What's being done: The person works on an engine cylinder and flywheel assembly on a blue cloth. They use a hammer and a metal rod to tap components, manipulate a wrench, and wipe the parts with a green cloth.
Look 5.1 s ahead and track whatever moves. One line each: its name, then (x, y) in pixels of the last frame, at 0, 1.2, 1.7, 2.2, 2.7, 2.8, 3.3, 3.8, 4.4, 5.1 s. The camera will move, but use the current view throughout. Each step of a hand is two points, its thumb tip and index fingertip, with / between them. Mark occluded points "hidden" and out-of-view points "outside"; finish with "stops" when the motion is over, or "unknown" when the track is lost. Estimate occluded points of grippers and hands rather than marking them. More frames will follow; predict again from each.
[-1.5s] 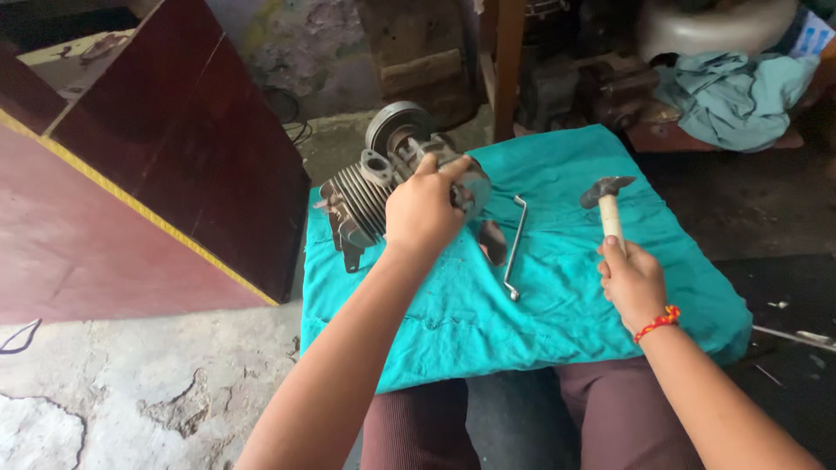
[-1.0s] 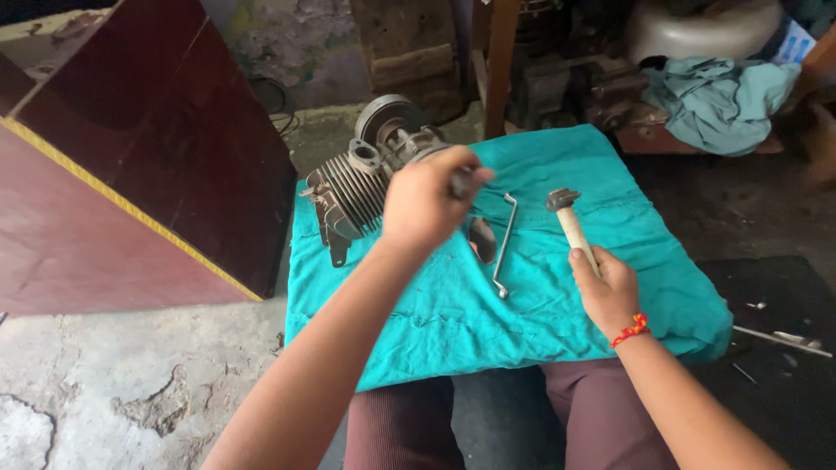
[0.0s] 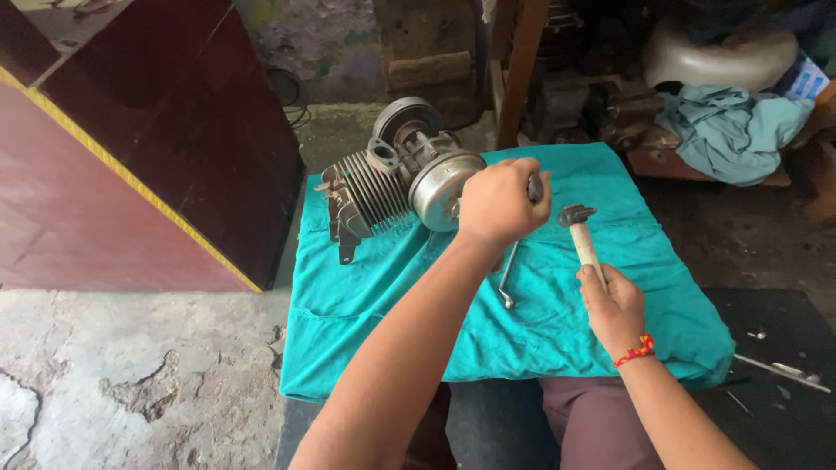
hammer with pale wooden handle: (584, 245) (581, 246) (578, 247) (578, 248) (576, 238) (573, 225) (545, 133) (552, 114) (560, 120) (565, 111)
red and silver metal rod tool: (533, 189) (473, 126) (483, 133) (488, 143) (468, 140) (467, 145) (485, 161) (474, 137) (487, 143) (487, 153)
left hand: (547, 176)/(531, 185) (515, 105)/(484, 137) (524, 121)/(489, 152) (519, 157)/(482, 162) (498, 151)/(475, 161) (502, 151)/(474, 162) (510, 170)/(476, 173) (502, 129)/(476, 163) (520, 157)/(483, 164) (520, 169)/(476, 172)
right hand: (587, 267)/(577, 281) (584, 268)/(575, 284) (582, 268)/(572, 282) (581, 268)/(573, 284) (583, 258)/(573, 277) (580, 241)/(569, 266) (571, 148)/(551, 149) (580, 135)/(552, 128) (587, 141)/(561, 135) (595, 138)/(567, 126)

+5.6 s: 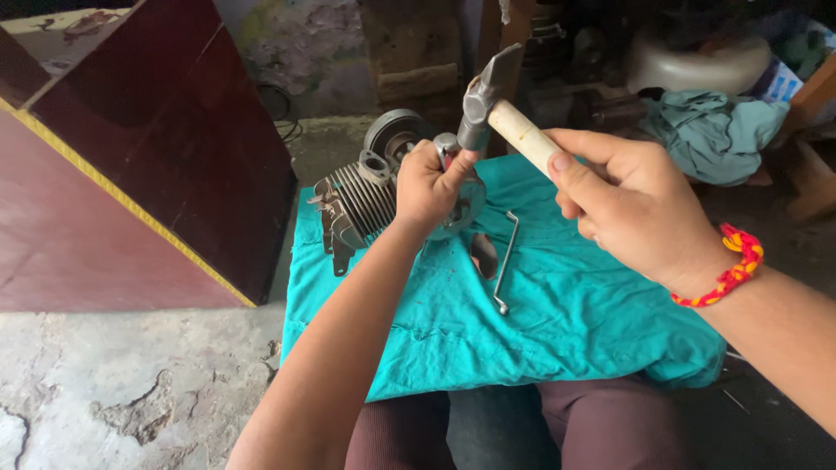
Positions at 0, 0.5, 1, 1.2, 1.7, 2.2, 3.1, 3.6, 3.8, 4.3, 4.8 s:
hammer with pale wooden handle: (525, 138) (516, 173) (558, 93) (502, 182) (499, 160) (511, 120) (532, 167) (554, 72) (494, 165) (551, 151) (534, 170)
red and silver metal rod tool: (447, 151) (452, 178) (451, 174) (450, 175) (448, 177) (450, 171) (441, 152) (450, 161) (444, 176) (446, 152) (444, 153)
left hand: (479, 155)/(458, 167) (494, 187)/(463, 181) (489, 185)/(467, 182) (484, 186)/(461, 181) (480, 167)/(462, 174) (489, 177)/(467, 176) (465, 149)/(450, 160) (484, 168)/(458, 178) (473, 174)/(461, 177) (473, 148)/(452, 172) (469, 155)/(454, 163)
right hand: (557, 162)/(531, 145) (544, 200)/(521, 169) (577, 149)/(547, 106) (526, 205)/(504, 180) (527, 190)/(502, 158) (551, 169)/(522, 126) (571, 203)/(543, 170) (603, 127)/(572, 86) (526, 183)/(521, 168) (582, 185)/(557, 158) (563, 201)/(541, 167)

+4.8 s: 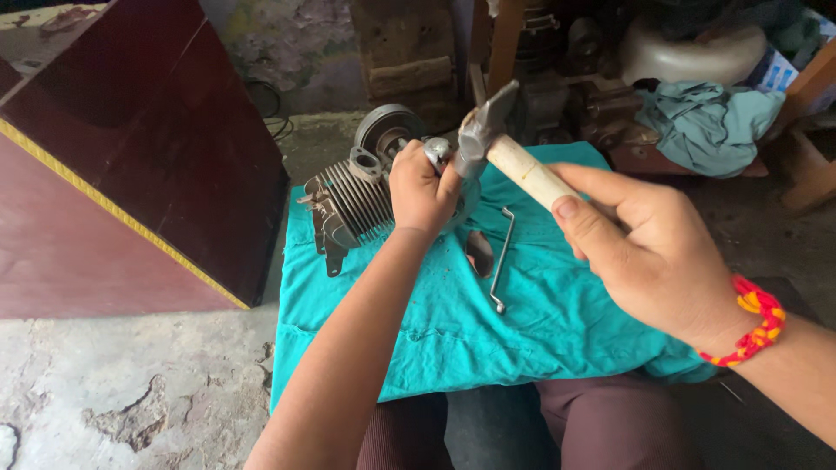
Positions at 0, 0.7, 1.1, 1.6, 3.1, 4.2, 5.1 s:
hammer with pale wooden handle: (529, 175) (554, 87) (509, 157) (579, 206) (591, 247) (583, 253) (582, 251)
red and silver metal rod tool: (438, 155) (442, 151) (449, 165) (419, 146) (424, 144) (459, 153) (462, 150)
left hand: (463, 157)/(448, 165) (472, 150)/(450, 170) (480, 171)/(452, 175) (437, 130)/(440, 161) (450, 124)/(440, 158) (493, 158)/(461, 165) (495, 161)/(463, 168)
right hand: (559, 207)/(536, 171) (602, 131)/(571, 112) (538, 180)/(520, 156) (583, 229)/(586, 198) (601, 268)/(604, 246) (589, 272)/(597, 258) (587, 270)/(597, 256)

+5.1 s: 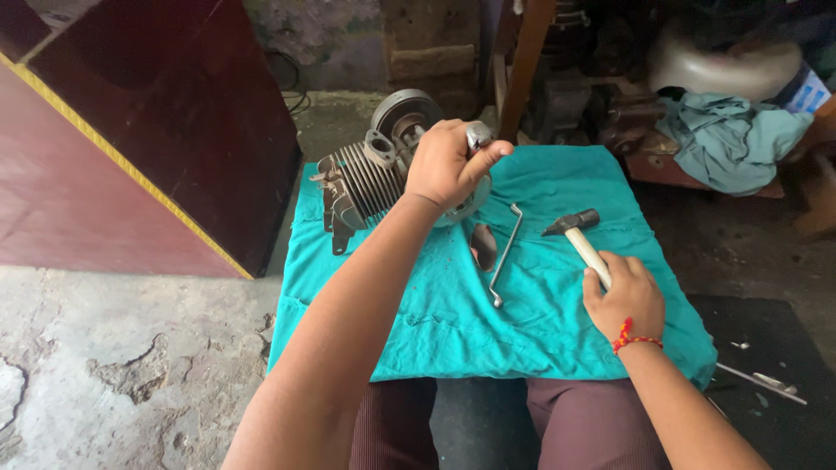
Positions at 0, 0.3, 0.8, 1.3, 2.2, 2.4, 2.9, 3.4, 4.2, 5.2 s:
hammer with pale wooden handle: (585, 251) (583, 251) (586, 251) (586, 251) (577, 248) (578, 249) (573, 258) (570, 256) (530, 120) (592, 154)
red and silver metal rod tool: (477, 140) (472, 141) (462, 134) (455, 131) (472, 132) (480, 143) (479, 148) (455, 135) (466, 153) (487, 140)
left hand: (509, 153)/(476, 157) (504, 150)/(472, 159) (493, 132)/(473, 155) (479, 115)/(462, 149) (508, 131)/(474, 151) (516, 154)/(480, 156) (514, 162)/(478, 161) (488, 137)/(465, 152) (510, 168)/(478, 162) (529, 152)/(520, 153)
right hand: (589, 270)/(600, 256) (589, 271)/(600, 257) (590, 269)/(600, 257) (590, 270)/(599, 258) (596, 267)/(595, 260) (596, 267)/(595, 260) (574, 273)/(589, 272) (570, 274)/(584, 272) (538, 152)/(544, 142) (618, 191)/(593, 173)

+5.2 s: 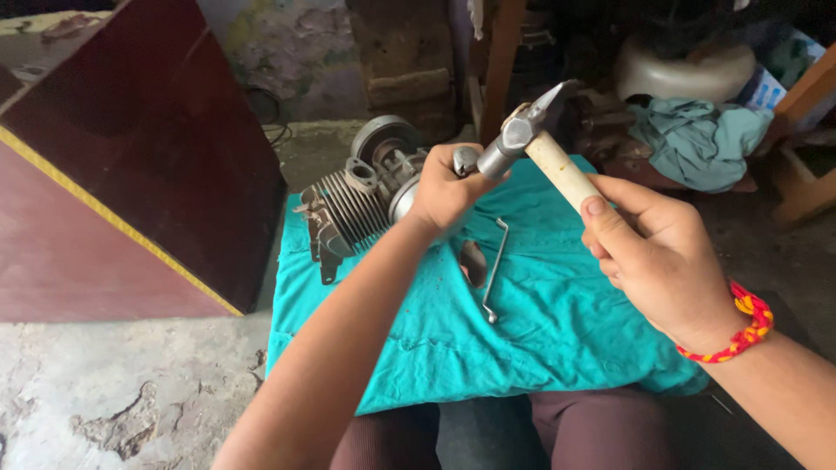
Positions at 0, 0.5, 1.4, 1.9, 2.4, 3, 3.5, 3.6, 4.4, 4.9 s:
hammer with pale wooden handle: (562, 171) (561, 182) (534, 183) (539, 174) (565, 160) (520, 258) stops
red and silver metal rod tool: (464, 162) (471, 164) (459, 180) (459, 174) (464, 173) (453, 163) (469, 226) (487, 223) (473, 193) (476, 199)
left hand: (505, 171)/(497, 173) (494, 185)/(479, 173) (497, 192)/(471, 187) (499, 188)/(466, 183) (494, 185)/(467, 184) (487, 163)/(473, 169) (492, 176)/(483, 163) (482, 145)/(469, 154) (459, 170)/(460, 171) (458, 165)/(462, 169)
right hand: (590, 205)/(566, 189) (589, 212)/(566, 201) (560, 211)/(538, 197) (564, 205)/(541, 190) (593, 200)/(574, 179) (490, 257)/(500, 217) (459, 236)/(471, 220) (476, 222)/(487, 210) (464, 191)/(488, 165) (466, 202)/(488, 181)

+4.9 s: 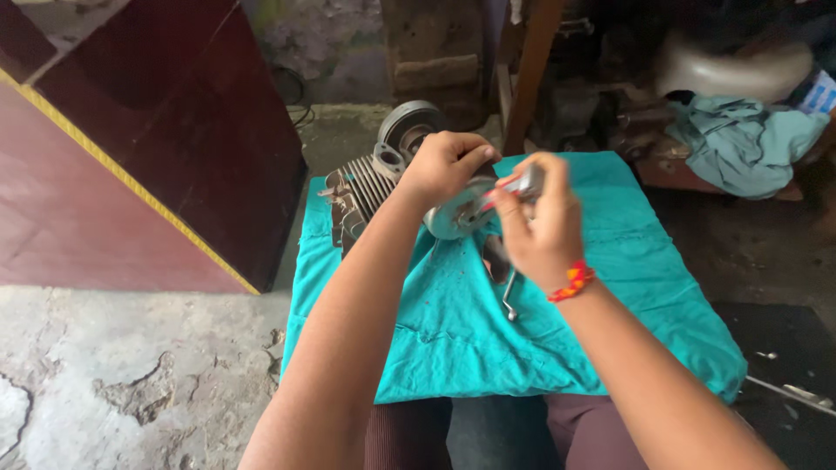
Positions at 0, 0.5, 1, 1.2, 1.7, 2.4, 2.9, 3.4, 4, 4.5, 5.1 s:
red and silver metal rod tool: (509, 189) (510, 195) (522, 180) (484, 214) (498, 193) (475, 194) (494, 181) (490, 188) (486, 186) (494, 213) (463, 210)
right hand: (498, 192)/(523, 171) (513, 181)/(536, 167) (515, 179)/(540, 164) (480, 208)/(498, 193) (478, 196)/(498, 170) (462, 203)/(479, 177) (467, 198)/(485, 174) (471, 198)/(490, 173) (465, 195)/(485, 174) (475, 216)/(494, 199) (451, 219)/(466, 200)

